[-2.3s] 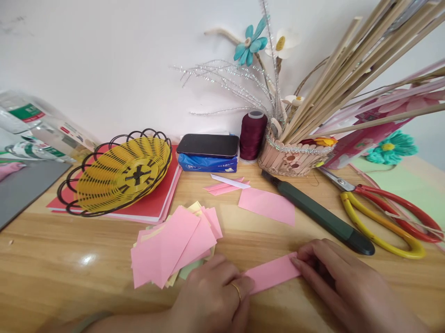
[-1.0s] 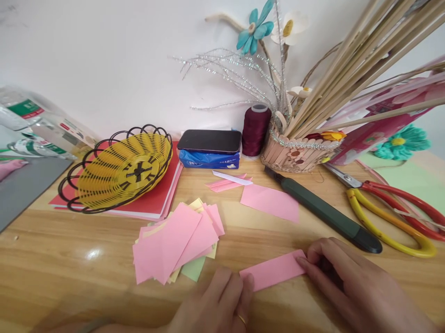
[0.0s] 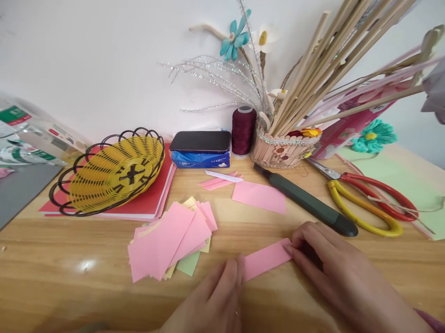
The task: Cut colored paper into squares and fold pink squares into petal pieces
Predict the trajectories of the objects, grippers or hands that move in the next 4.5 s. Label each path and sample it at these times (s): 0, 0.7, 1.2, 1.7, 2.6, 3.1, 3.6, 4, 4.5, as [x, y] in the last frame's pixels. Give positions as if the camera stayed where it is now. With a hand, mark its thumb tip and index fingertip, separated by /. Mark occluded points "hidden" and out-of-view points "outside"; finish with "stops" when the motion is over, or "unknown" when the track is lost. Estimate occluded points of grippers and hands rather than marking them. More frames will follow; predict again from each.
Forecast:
pink paper rectangle: [266, 259] [265, 259] [262, 261] [274, 259] [257, 250] [257, 260] [257, 263] [258, 271] [264, 259]
left hand: [243, 297]/[243, 272] [238, 303]/[244, 274] [251, 292]/[255, 274] [264, 278]/[276, 265] [263, 252]/[257, 254] [258, 260]/[257, 271] [259, 264]/[259, 277] [245, 263]/[256, 262] [256, 294]/[259, 274]
right hand: [289, 245]/[297, 254] [291, 311]/[265, 269] [304, 302]/[284, 258] [285, 256]/[272, 234] [266, 248]/[267, 233] [266, 252]/[265, 252] [266, 252]/[265, 253] [264, 240]/[273, 251] [265, 232]/[272, 244]

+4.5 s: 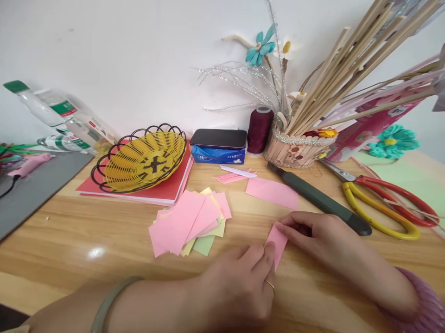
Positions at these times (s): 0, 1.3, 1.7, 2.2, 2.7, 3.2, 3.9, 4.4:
pink paper rectangle: [275, 248] [274, 248] [274, 245] [274, 246] [275, 251] [271, 273] [271, 261] [273, 261]
left hand: [268, 276]/[271, 262] [271, 277]/[274, 263] [271, 288]/[279, 261] [269, 285]/[277, 263] [273, 275]/[273, 263] [282, 257]/[274, 254] [259, 309]/[275, 301] [258, 307]/[273, 299]
right hand: [278, 224]/[284, 237] [273, 222]/[292, 235] [276, 221]/[298, 230] [281, 227]/[294, 230] [276, 226]/[290, 222] [276, 225]/[291, 224] [296, 220]/[290, 221] [313, 324]/[268, 294]

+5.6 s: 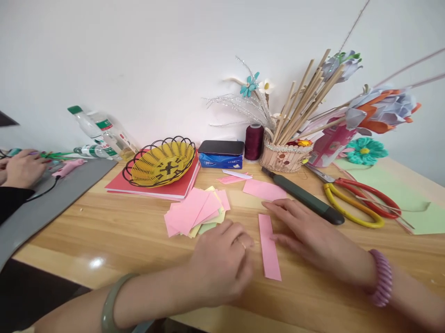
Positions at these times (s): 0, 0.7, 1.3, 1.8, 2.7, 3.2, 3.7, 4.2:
pink paper rectangle: [268, 247] [278, 216] [274, 201] [267, 216] [260, 220] [256, 209] stops
left hand: [252, 258]/[249, 252] [270, 224]/[273, 212] [280, 212]/[275, 222] [268, 217]/[263, 222] [244, 238]/[252, 232] [239, 231]/[250, 227] [238, 228]/[244, 225] [237, 231]/[247, 225]
right hand: [274, 232]/[263, 212] [287, 221]/[298, 231] [276, 236]/[282, 239] [288, 227]/[264, 212] [275, 227]/[269, 223] [261, 231]/[257, 230] [260, 230]/[258, 234] [258, 223]/[262, 232]

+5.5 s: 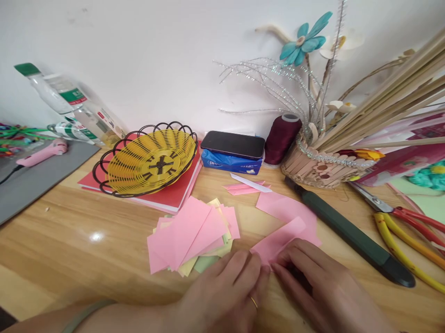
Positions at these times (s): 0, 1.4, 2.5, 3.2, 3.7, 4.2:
pink paper rectangle: [278, 241] [290, 299] [286, 324] [283, 321] [282, 321] [283, 324]
left hand: [255, 285]/[268, 264] [270, 279]/[262, 263] [267, 275]/[262, 269] [262, 284]/[268, 273] [261, 283]/[261, 279] [262, 285]/[262, 280]

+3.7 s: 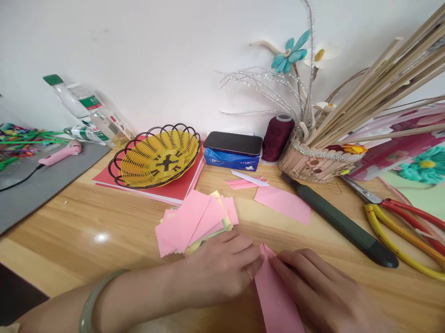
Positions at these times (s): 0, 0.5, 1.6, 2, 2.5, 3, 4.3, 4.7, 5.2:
pink paper rectangle: [276, 294] [277, 297] [276, 293] [275, 291] [273, 291] [271, 291] [272, 298] [263, 302] [273, 258]
left hand: [258, 264]/[258, 262] [259, 265]/[259, 262] [262, 266]/[260, 262] [258, 266]/[261, 259] [255, 266]/[263, 259] [250, 268]/[262, 256] [258, 269]/[263, 259] [260, 272]/[271, 261] [252, 283]/[256, 276]
right hand: [301, 286]/[267, 266] [298, 284]/[269, 268] [286, 266]/[269, 262] [285, 262]/[267, 257] [283, 270]/[267, 266] [294, 272]/[267, 259] [318, 297]/[280, 275] [302, 328]/[273, 310] [292, 299]/[279, 284]

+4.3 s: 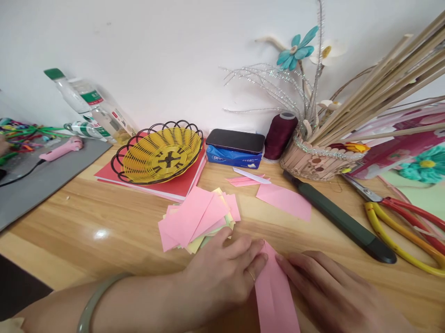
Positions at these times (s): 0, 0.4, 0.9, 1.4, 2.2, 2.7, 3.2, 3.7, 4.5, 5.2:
pink paper rectangle: [274, 291] [266, 295] [276, 253] [273, 248] [268, 241] [268, 240] [267, 239] [267, 240] [268, 240] [275, 245]
left hand: [260, 264]/[265, 255] [262, 266]/[273, 256] [255, 277]/[259, 271] [249, 265]/[257, 264] [252, 278]/[263, 263] [253, 282]/[262, 264] [254, 279]/[263, 264] [254, 280]/[263, 264] [253, 283]/[264, 264] [254, 275]/[259, 264]
right hand: [319, 291]/[282, 270] [303, 319]/[276, 302] [294, 293]/[281, 279] [278, 277]/[271, 283] [276, 259]/[273, 268] [274, 257]/[270, 264] [275, 255]/[271, 264] [275, 257]/[272, 263] [276, 257]/[273, 263] [315, 309]/[279, 275]

